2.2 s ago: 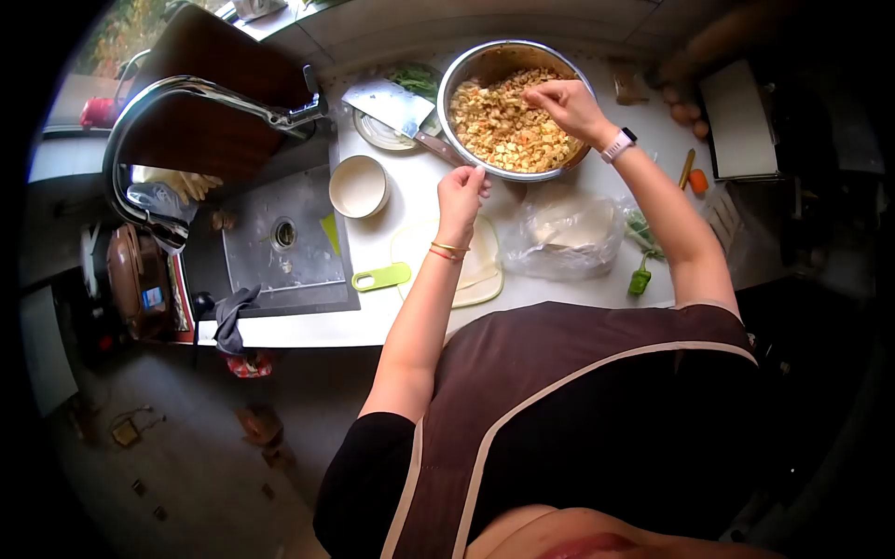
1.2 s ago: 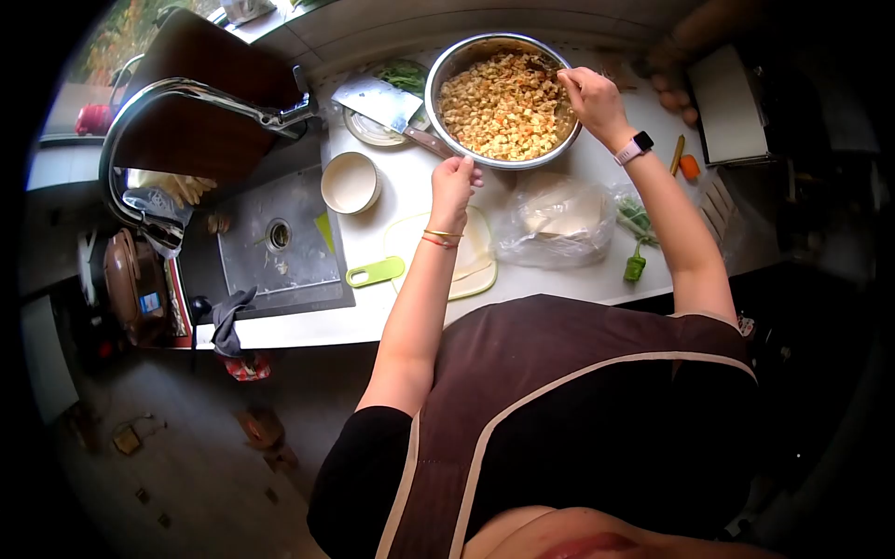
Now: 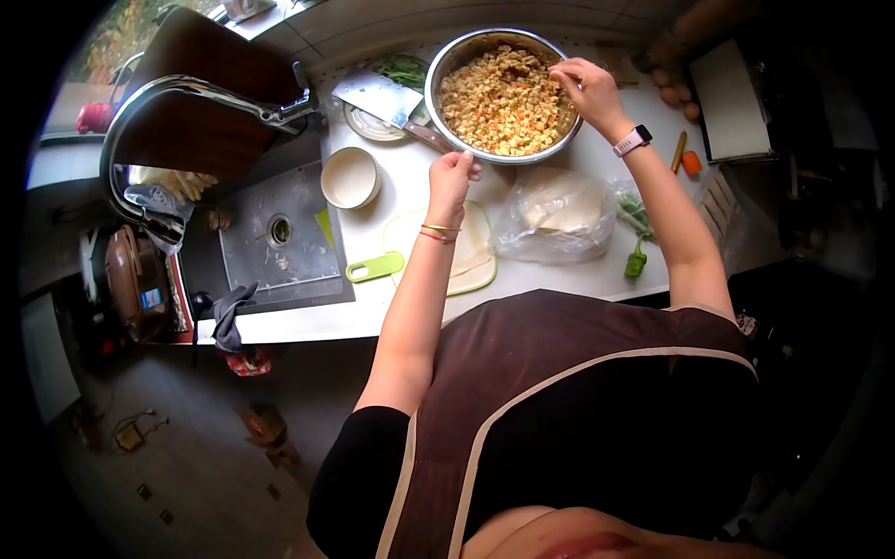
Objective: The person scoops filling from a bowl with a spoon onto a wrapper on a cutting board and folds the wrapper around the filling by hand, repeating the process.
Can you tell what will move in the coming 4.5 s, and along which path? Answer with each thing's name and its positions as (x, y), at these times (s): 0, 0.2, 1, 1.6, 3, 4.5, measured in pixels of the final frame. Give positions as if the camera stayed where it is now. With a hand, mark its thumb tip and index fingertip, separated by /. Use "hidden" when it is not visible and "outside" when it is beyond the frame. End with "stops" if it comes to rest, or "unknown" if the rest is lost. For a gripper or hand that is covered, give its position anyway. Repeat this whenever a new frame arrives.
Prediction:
metal spoon: (541, 74) (540, 85) (544, 113) (557, 116) (464, 232) (493, 241)
left hand: (468, 150)/(475, 161) (469, 150)/(476, 161) (449, 223)/(449, 223) (397, 260)/(400, 258) (418, 263)/(409, 247) (417, 265)/(414, 254)
right hand: (552, 72)/(552, 69) (552, 82)/(548, 82) (578, 103)/(566, 108) (593, 112)/(581, 115) (494, 222)/(485, 224) (539, 236)/(526, 234)

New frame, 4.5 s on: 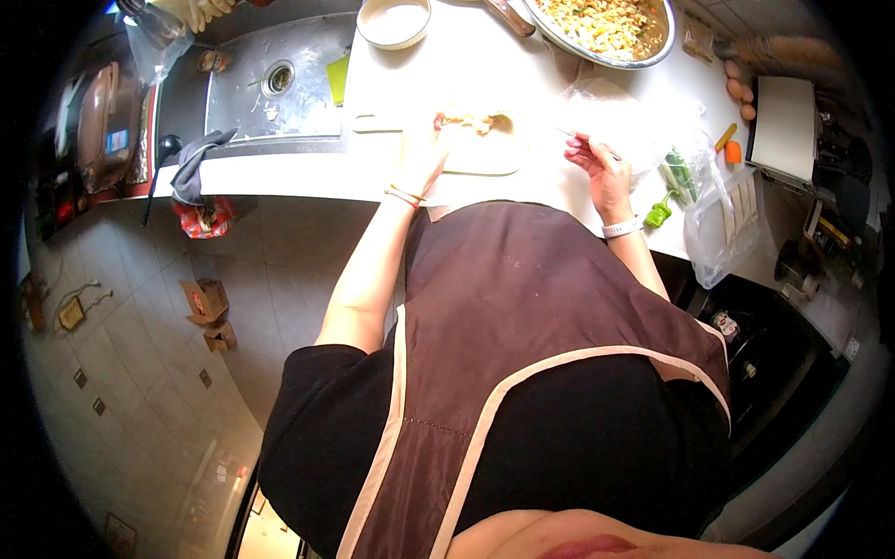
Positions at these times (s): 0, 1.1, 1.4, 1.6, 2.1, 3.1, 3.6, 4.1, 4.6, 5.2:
metal spoon: (538, 127) (528, 118) (539, 127) (540, 126) (619, 67) (652, 51) (537, 94) (512, 111) (524, 115) (542, 119)
left hand: (440, 128)/(440, 117) (443, 132)/(438, 114) (443, 134)/(438, 118) (440, 134)/(434, 116) (433, 121)/(423, 111) (433, 124)/(425, 107) (431, 130)/(423, 114) (437, 130)/(429, 113) (449, 133)/(442, 109) (445, 135)/(439, 113)
right hand: (592, 139)/(576, 134) (573, 125)/(556, 123) (587, 138)/(568, 134) (590, 133)/(571, 130) (686, 106)/(657, 91) (702, 82)/(678, 69) (602, 100)/(572, 100) (558, 114)/(539, 111) (570, 123)/(554, 119) (589, 131)/(573, 127)

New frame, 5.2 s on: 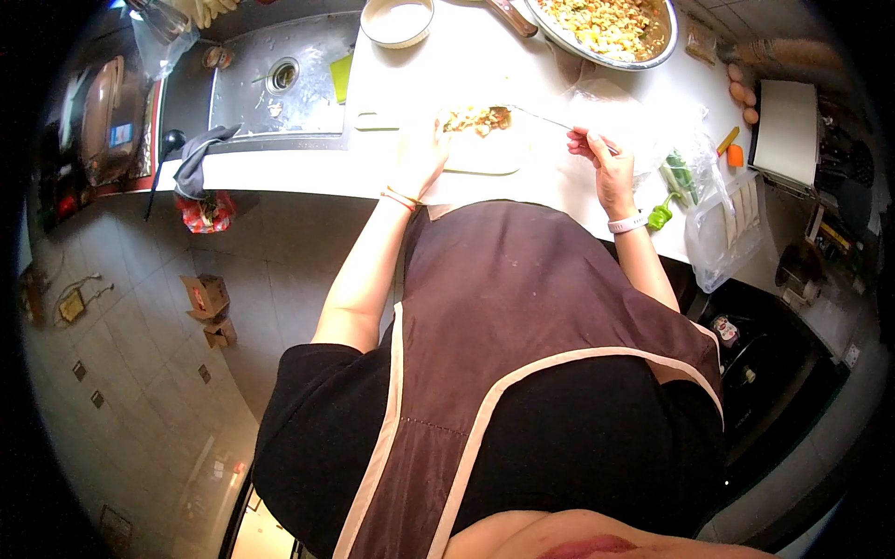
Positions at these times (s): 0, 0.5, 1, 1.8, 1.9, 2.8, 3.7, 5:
metal spoon: (543, 119) (531, 110) (505, 124) (546, 120) (547, 122) (523, 107) (597, 71) (524, 145)
left hand: (447, 134)/(440, 112) (447, 134)/(438, 109) (448, 134)/(436, 117) (449, 134)/(439, 114) (449, 135)/(440, 114) (445, 131)/(441, 115) (430, 111)/(431, 101) (454, 138)/(448, 129)
right hand: (589, 132)/(574, 128) (574, 120)/(556, 117) (549, 127)/(532, 127) (590, 136)/(575, 131) (591, 136)/(575, 131) (567, 115)/(550, 114) (653, 102)/(631, 91) (568, 143)/(553, 148)

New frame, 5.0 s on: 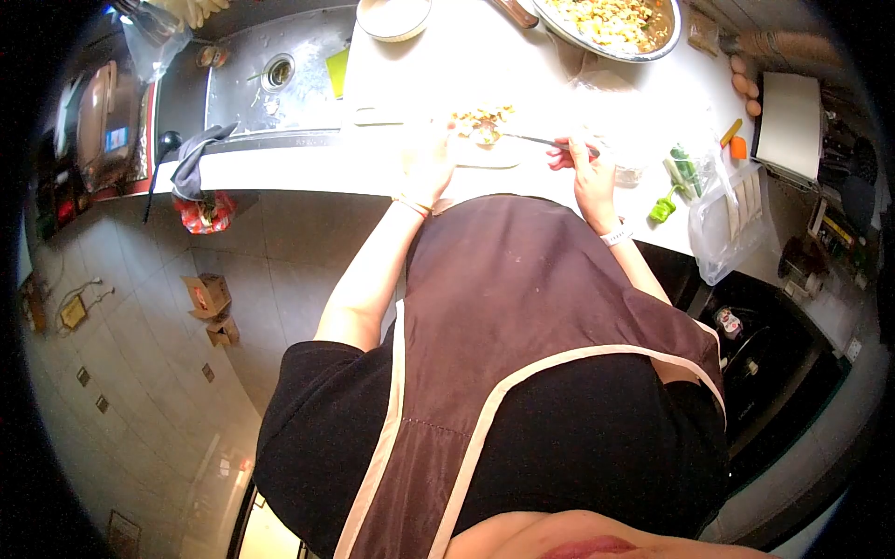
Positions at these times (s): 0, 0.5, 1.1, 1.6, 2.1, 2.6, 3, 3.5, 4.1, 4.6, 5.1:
metal spoon: (526, 138) (540, 144) (643, 55) (639, 63) stops
thin white dough wrapper: (478, 123) (478, 123) (478, 123) (478, 123) (478, 123) (478, 123) (478, 123) (478, 123) (481, 126) (478, 109) (487, 107)
left hand: (454, 132)/(448, 123) (466, 133)/(463, 127) (458, 135)/(439, 121) (445, 129)/(436, 115) (438, 104)/(438, 96) (434, 105)/(433, 92) (421, 112)/(415, 95) (442, 137)/(436, 123) (454, 137)/(449, 134) (442, 113)/(435, 110) (463, 123)/(469, 106)
right hand: (571, 135)/(555, 141) (591, 146)/(571, 146) (657, 72)/(655, 61) (648, 68)/(653, 60) (511, 95)/(506, 91) (510, 69)/(512, 68) (519, 34)/(523, 32) (571, 75)/(566, 60) (507, 142)/(513, 133) (512, 108)/(518, 106) (511, 102)/(520, 104)

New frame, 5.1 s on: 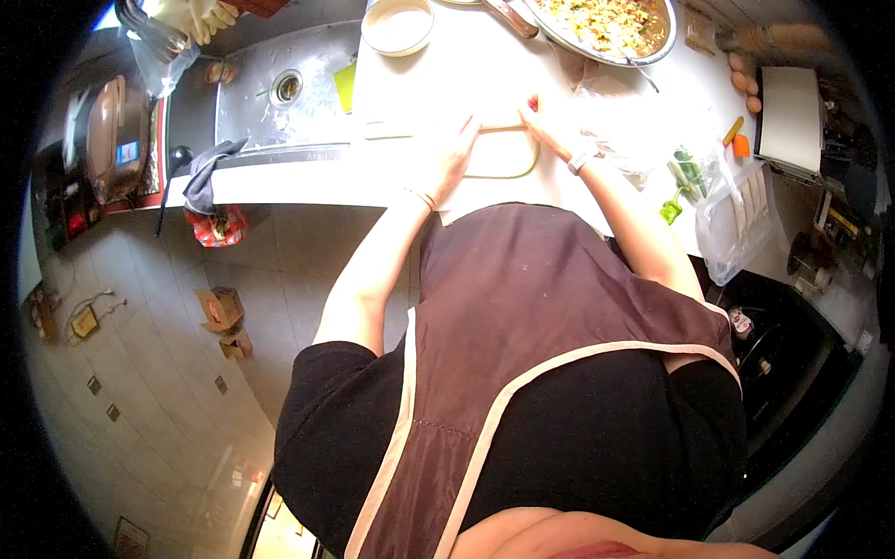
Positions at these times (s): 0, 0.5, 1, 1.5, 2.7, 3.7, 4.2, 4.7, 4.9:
thin white dough wrapper: (494, 117) (484, 115) (483, 112) (483, 105) (482, 104) (478, 101) (486, 101) (493, 101) (495, 98)
left hand: (471, 134)/(475, 117) (473, 125)/(473, 110) (470, 122)/(468, 109) (466, 110)/(463, 101) (467, 134)/(436, 107) (469, 138)/(434, 102) (471, 141)/(435, 103) (474, 121)/(448, 85) (485, 117)/(477, 89)
right hand: (517, 112)/(526, 114) (507, 127)/(496, 111) (503, 121)/(496, 113) (498, 107)/(493, 101) (510, 122)/(517, 83) (506, 118)/(519, 77) (508, 124)/(520, 78) (514, 114)/(523, 75) (517, 104)/(511, 79)

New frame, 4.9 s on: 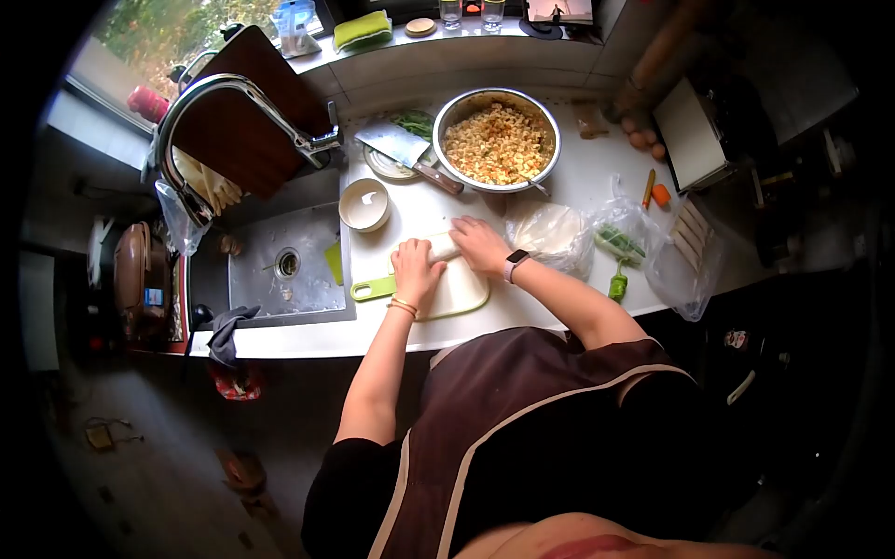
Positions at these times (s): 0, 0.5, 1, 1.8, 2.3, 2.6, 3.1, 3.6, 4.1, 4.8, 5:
thin white dough wrapper: (442, 249) (446, 247) (452, 254) (585, 268) (689, 269) (686, 262) stops
left hand: (440, 266)/(429, 246) (446, 263)/(435, 249) (448, 271)/(444, 259) (550, 264)/(553, 270) (683, 250)/(685, 248) (672, 243)/(674, 239) (667, 244)/(670, 241) (609, 288)/(614, 280) (549, 278)/(555, 263) (530, 247)/(531, 239) (530, 246)/(529, 244)
right hand: (462, 249)/(452, 230) (465, 246)/(452, 237) (469, 246)/(468, 246) (621, 261)/(620, 262) (701, 283)/(697, 287) (699, 274)/(697, 277) (693, 278)/(695, 281) (671, 241)/(675, 230) (558, 253)/(561, 249) (569, 256)/(573, 247) (569, 255)/(573, 247)

